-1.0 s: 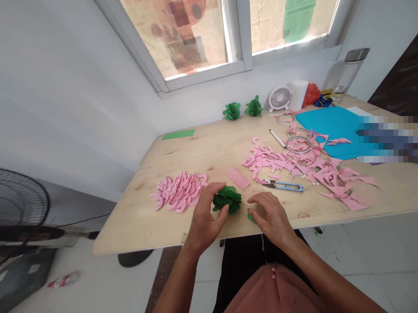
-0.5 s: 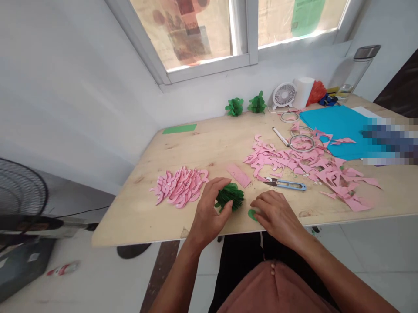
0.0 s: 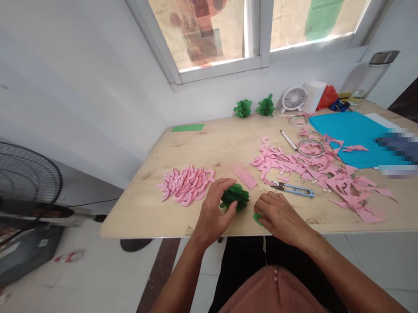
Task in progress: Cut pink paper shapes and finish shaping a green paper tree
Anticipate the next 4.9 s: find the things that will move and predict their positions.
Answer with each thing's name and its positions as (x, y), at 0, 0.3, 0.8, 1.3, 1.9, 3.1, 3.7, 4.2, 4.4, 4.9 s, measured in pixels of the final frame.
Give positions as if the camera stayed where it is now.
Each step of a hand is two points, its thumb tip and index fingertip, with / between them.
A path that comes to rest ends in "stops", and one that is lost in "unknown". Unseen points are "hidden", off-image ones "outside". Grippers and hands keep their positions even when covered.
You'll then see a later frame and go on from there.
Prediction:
green honeycomb paper tree: (235, 197) (234, 198) (232, 197) (229, 195) (228, 195) (227, 194) (233, 192) stops
small green paper leaf piece: (257, 217) (257, 220) (253, 217) (231, 190) (226, 190) (227, 195) (238, 190) stops
left hand: (233, 202)/(236, 183) (232, 203)/(235, 184) (229, 202)/(231, 184) (228, 201)/(224, 180) (228, 200)/(225, 178) (230, 197)/(228, 176) (224, 208)/(217, 189) (229, 201)/(222, 184) (227, 199)/(220, 189) (225, 200)/(226, 198)
right hand: (260, 216)/(259, 217) (260, 218)/(259, 219) (261, 214)/(257, 212) (247, 190)/(246, 190) (242, 190)/(240, 192) (239, 193)/(239, 194) (248, 189)/(248, 192) stops

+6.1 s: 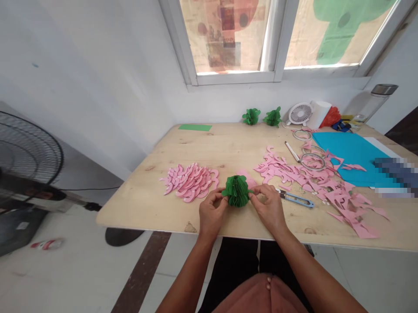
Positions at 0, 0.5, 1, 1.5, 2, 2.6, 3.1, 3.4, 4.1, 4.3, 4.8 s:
left hand: (227, 198)/(228, 200) (227, 198)/(228, 199) (227, 198)/(228, 199) (227, 198)/(229, 199) (227, 198)/(229, 199) (228, 198)/(229, 199) (228, 199)/(229, 198) (224, 203)/(222, 195) (236, 196)/(248, 185) (240, 193)/(248, 190) (240, 189)/(243, 190)

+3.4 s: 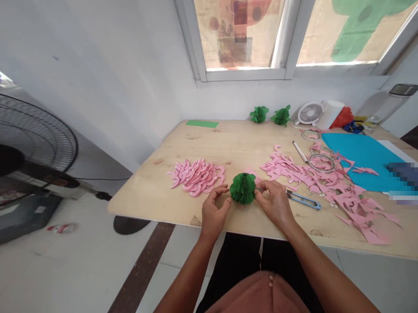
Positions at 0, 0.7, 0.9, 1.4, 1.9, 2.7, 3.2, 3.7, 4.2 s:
left hand: (230, 199)/(228, 191) (243, 193)/(255, 182) (247, 190)/(255, 187) (247, 186)/(249, 188) (237, 189)/(250, 176) (235, 188)/(245, 179) (235, 189)/(247, 178) (234, 188)/(244, 180) (236, 188)/(245, 181)
right hand: (257, 191)/(257, 193) (256, 191)/(256, 194) (256, 191)/(255, 193) (254, 191)/(252, 193) (253, 191)/(250, 193) stops

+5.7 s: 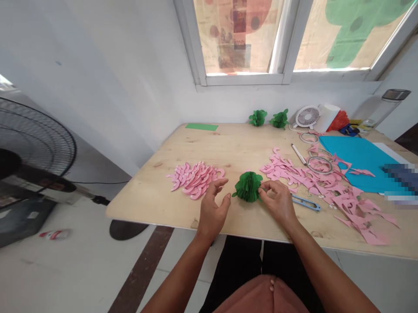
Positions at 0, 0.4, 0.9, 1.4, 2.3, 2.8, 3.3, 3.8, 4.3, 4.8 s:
small green paper leaf piece: hidden hidden hidden hidden (266, 192) (267, 192) (286, 209) (286, 209) (285, 206) (287, 201)
left hand: (229, 194)/(228, 182) (232, 199)/(231, 189) (236, 201)/(235, 190) (248, 199)/(245, 180) stops
right hand: (261, 190)/(261, 193) (265, 191)/(265, 192) (267, 191)/(267, 194) (265, 193)/(264, 193) (263, 193)/(263, 193) (265, 196)/(266, 196) (285, 198)/(282, 198) (288, 209)/(285, 209) (292, 209)/(285, 208) (287, 200)/(283, 202)

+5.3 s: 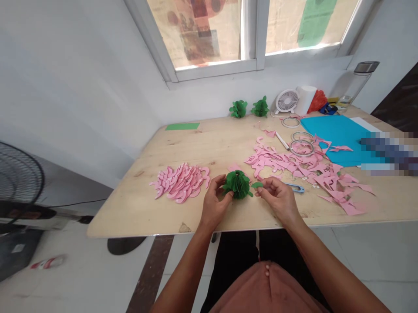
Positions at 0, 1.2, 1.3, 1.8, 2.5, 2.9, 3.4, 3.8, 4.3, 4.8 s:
small green paper leaf piece: (257, 184) (251, 186) (251, 187) (251, 185) (249, 188) (249, 187) (247, 189) (244, 189) (241, 186) (242, 186)
left hand: (232, 192)/(227, 176) (233, 192)/(227, 177) (233, 192)/(227, 177) (233, 192)/(227, 177) (233, 192)/(227, 177) (233, 193)/(227, 175) (239, 189)/(233, 169) (236, 189)/(230, 169) (233, 188)/(227, 169) (232, 188)/(226, 169)
right hand: (257, 188)/(259, 188) (252, 189)/(252, 190) (251, 190)/(251, 190) (252, 188)/(251, 190) (249, 188)/(247, 189) (249, 188)/(247, 190) (248, 189)/(247, 190) (245, 188)/(243, 190) stops

